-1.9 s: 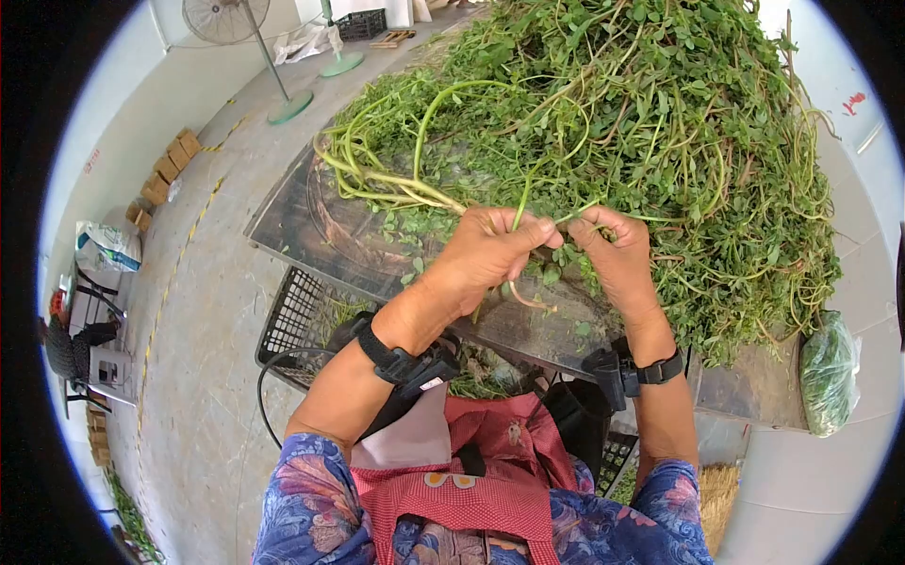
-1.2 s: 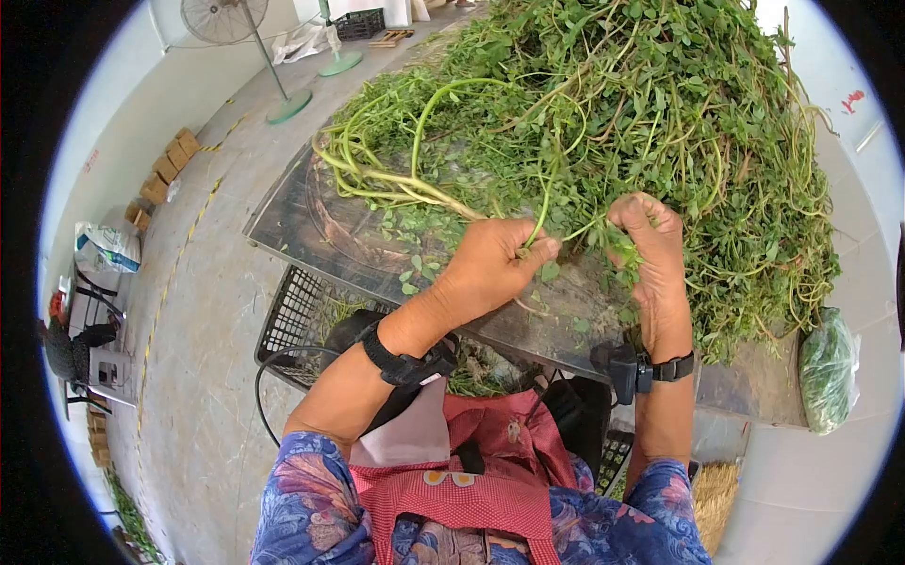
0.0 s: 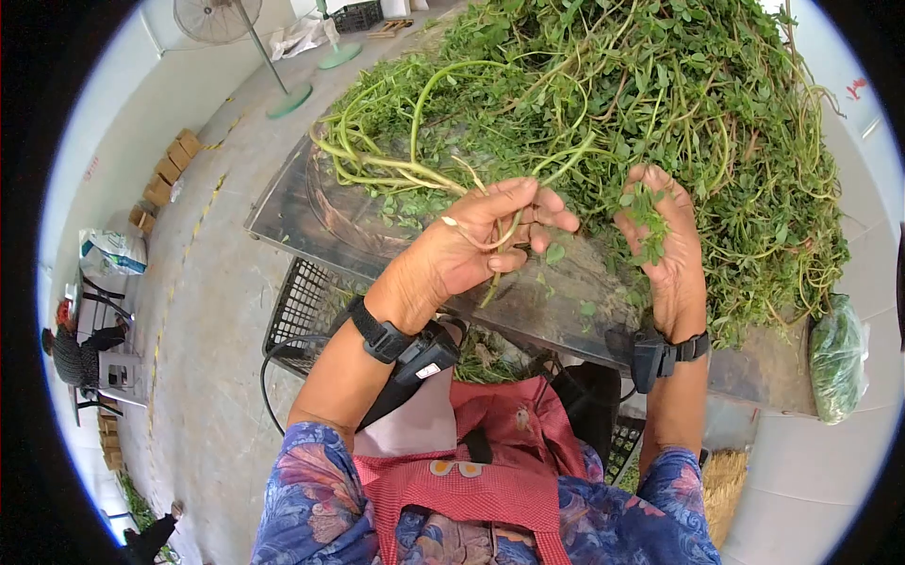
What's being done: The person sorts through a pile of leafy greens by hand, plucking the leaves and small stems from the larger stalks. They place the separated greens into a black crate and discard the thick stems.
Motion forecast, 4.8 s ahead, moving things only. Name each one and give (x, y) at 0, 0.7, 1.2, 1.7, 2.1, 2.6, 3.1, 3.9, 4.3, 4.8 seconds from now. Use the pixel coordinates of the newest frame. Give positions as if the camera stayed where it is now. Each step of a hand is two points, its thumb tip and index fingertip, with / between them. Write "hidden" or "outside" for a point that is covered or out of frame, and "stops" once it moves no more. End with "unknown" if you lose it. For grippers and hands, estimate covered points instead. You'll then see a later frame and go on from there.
bunch of thin purslane stems: (506, 234) (506, 230) (500, 245) (502, 234) (502, 233) (520, 232) (520, 235) (519, 217) (548, 230) (538, 238)
handful of plucked leafy tips: (645, 220) (590, 246) (615, 237) (587, 242) (584, 247) (574, 255) (563, 258) (635, 211) (678, 228) (657, 259)
left hand: (528, 183)/(553, 209) (520, 178)/(551, 186) (525, 182)/(563, 195) (520, 169)/(564, 195) (513, 160)/(562, 190) (547, 186)/(561, 205) (546, 206)/(545, 216) (566, 215)/(570, 234) (579, 224)/(562, 235) (568, 237)/(543, 232)
right hand: (649, 170)/(636, 175) (570, 204)/(562, 194) (602, 188)/(594, 189) (572, 198)/(575, 201) (568, 211)/(573, 209) (552, 216)/(547, 211) (541, 239)/(547, 231) (643, 164)/(630, 165) (684, 163)/(668, 174) (657, 206)/(635, 191)

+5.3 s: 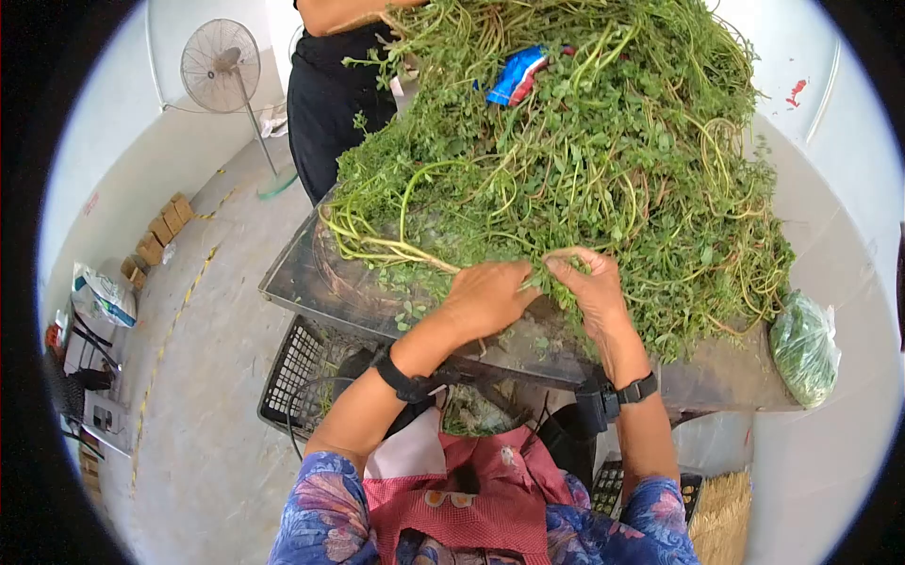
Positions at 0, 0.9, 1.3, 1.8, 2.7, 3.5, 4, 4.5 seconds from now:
bunch of thin purslane stems: (509, 290) (470, 258) (445, 259) (440, 261) (442, 266) (410, 222) (448, 266) (476, 284)
handful of plucked leafy tips: (563, 294) (580, 220) (520, 137) (526, 226) (557, 256) (547, 147) (577, 267) (556, 294)
left hand: (538, 288)/(518, 279) (492, 243)/(500, 262) (460, 241)/(476, 256) (453, 237)/(473, 250) (464, 253)/(477, 262) (419, 200)/(445, 213) (464, 239)/(482, 261) (492, 263)/(505, 285)
right hand: (547, 262)/(545, 258) (591, 170)/(573, 185) (504, 98)/(505, 87) (501, 198)/(501, 196) (545, 207)/(543, 213) (538, 110)/(535, 119) (568, 206)/(554, 222) (533, 254)/(531, 253)

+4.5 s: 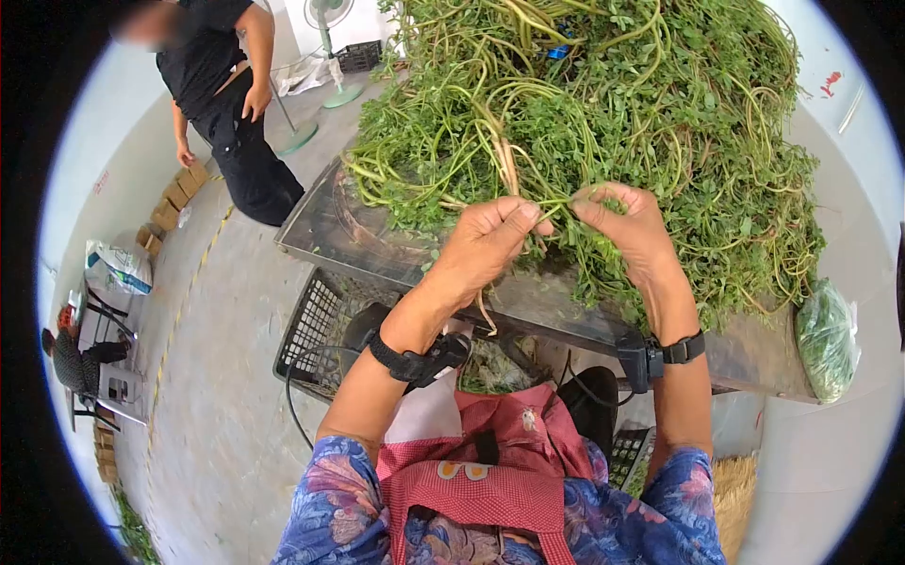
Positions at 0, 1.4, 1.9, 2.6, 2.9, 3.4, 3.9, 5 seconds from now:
bunch of thin purslane stems: (516, 230) (494, 255) (507, 271) (498, 275) (518, 298) (525, 303) (521, 290) (510, 284)
handful of plucked leafy tips: (601, 247) (580, 277) (553, 278) (628, 310) (731, 389) (669, 477) hidden hidden
left hand: (537, 207)/(548, 234) (507, 205)/(511, 243) (521, 226)/(528, 266) (508, 221)/(517, 258) (523, 231)/(531, 266) (532, 235)/(543, 270) (517, 231)/(536, 269) (496, 223)/(510, 273)
right hand: (579, 201)/(576, 201) (560, 231)/(552, 224) (541, 235)/(541, 223) (650, 272)/(635, 269) (757, 366)/(752, 366) (703, 453)/(717, 455) (552, 332)/(556, 320) (537, 314)/(534, 291)

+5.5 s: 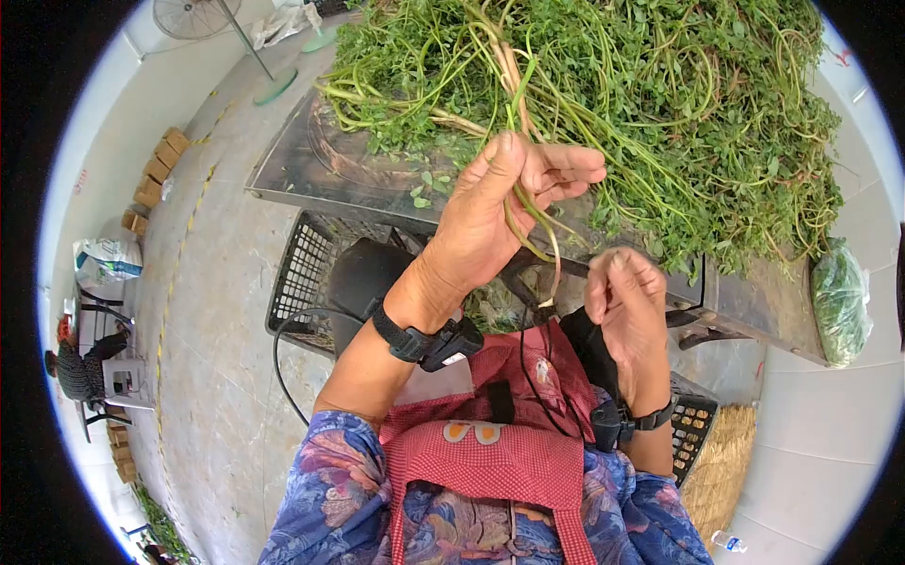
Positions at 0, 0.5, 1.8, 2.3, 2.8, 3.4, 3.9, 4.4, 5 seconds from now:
bunch of thin purslane stems: (522, 198) (515, 198) (519, 215) (241, 194) hidden hidden hidden hidden hidden
long thick branching tan stalk: (511, 71) (511, 71) (511, 71) (511, 71) (511, 71) (494, 114) (615, 35) (621, 26) (587, 31)
shorter pale leafy stalk: (502, 73) (502, 73) (502, 73) (502, 73) (502, 73) (472, 91) (440, 91) (407, 89) (415, 104)
small forked green sprig: hidden hidden hidden hidden hidden hidden (578, 90) (584, 80) (551, 74)
left hand: (504, 133)/(533, 187) (494, 128)/(521, 176) (508, 136)/(516, 187) (214, 170)/(240, 179) (278, 211)/(254, 210) (458, 80)/(467, 98) (427, 56)/(445, 66) (405, 74)/(388, 68) (532, 56)/(527, 50)
right hand: (614, 258)/(599, 260) (571, 262)/(567, 264) (511, 329)/(507, 327) (554, 285)/(540, 280) (557, 153)/(565, 166) (496, 213)/(508, 221) (715, 80)/(702, 86) (728, 65)/(706, 71) (688, 93)/(665, 105)

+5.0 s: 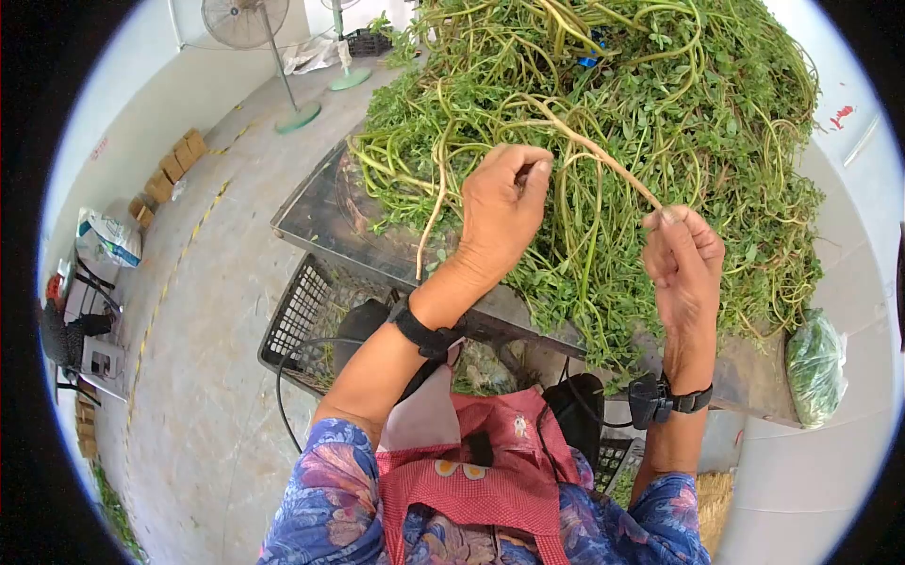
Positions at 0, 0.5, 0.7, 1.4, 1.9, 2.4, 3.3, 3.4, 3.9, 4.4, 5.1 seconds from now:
long thick branching tan stalk: (597, 151) (591, 168) (586, 162) (632, 145) (636, 165) (656, 150) (620, 214) stops
small forked green sprig: (563, 191) (558, 196) (565, 210) (595, 203) (590, 208) (600, 177) (476, 329) (488, 356) (514, 385) (471, 393) (498, 403)
left hand: (549, 168)/(546, 160) (559, 175)/(560, 177) (569, 173)/(578, 185) (600, 172)/(612, 188) (598, 176)/(598, 189) (604, 166)/(609, 169) (407, 351)/(438, 338) (443, 396)/(460, 391) (482, 421)/(501, 419) (463, 426)/(473, 422) (470, 427)/(480, 413)
right hand: (669, 213)/(650, 222) (635, 164)/(615, 184) (580, 167)/(581, 176) (637, 154)/(638, 171) (637, 172)/(637, 196) (668, 169)/(680, 188) (542, 327)/(530, 339) (520, 345)/(506, 362) (525, 383)/(511, 386) (515, 402)/(512, 399) (508, 427)/(518, 425)

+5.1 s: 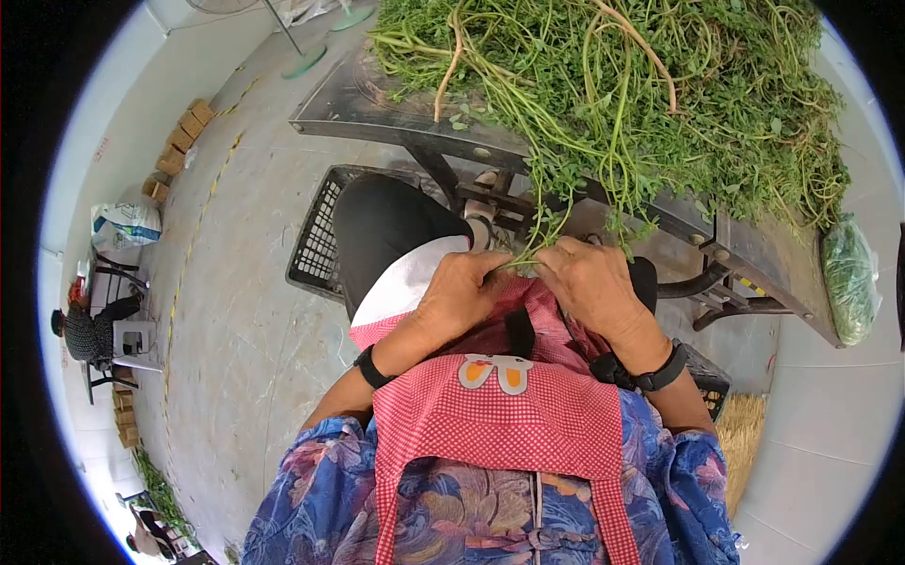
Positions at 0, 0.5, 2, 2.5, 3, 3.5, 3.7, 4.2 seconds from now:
small forked green sprig: (534, 243) (523, 234) (531, 139) (525, 148) (507, 157) (496, 162) (495, 173) (482, 177)
left hand: (505, 275)/(516, 259) (504, 252)/(503, 248) (520, 134)/(501, 167) (511, 142)/(510, 166) (503, 168)/(506, 163) (500, 184)/(493, 170) (504, 191)/(499, 178) (485, 186)/(488, 182)
right hand: (547, 267)/(557, 266) (547, 242)/(554, 234) (613, 70)/(600, 83) (645, 59)/(633, 69) (544, 168)/(535, 166) (532, 182)/(530, 175) (510, 203)/(514, 192) (572, 171)/(558, 176)

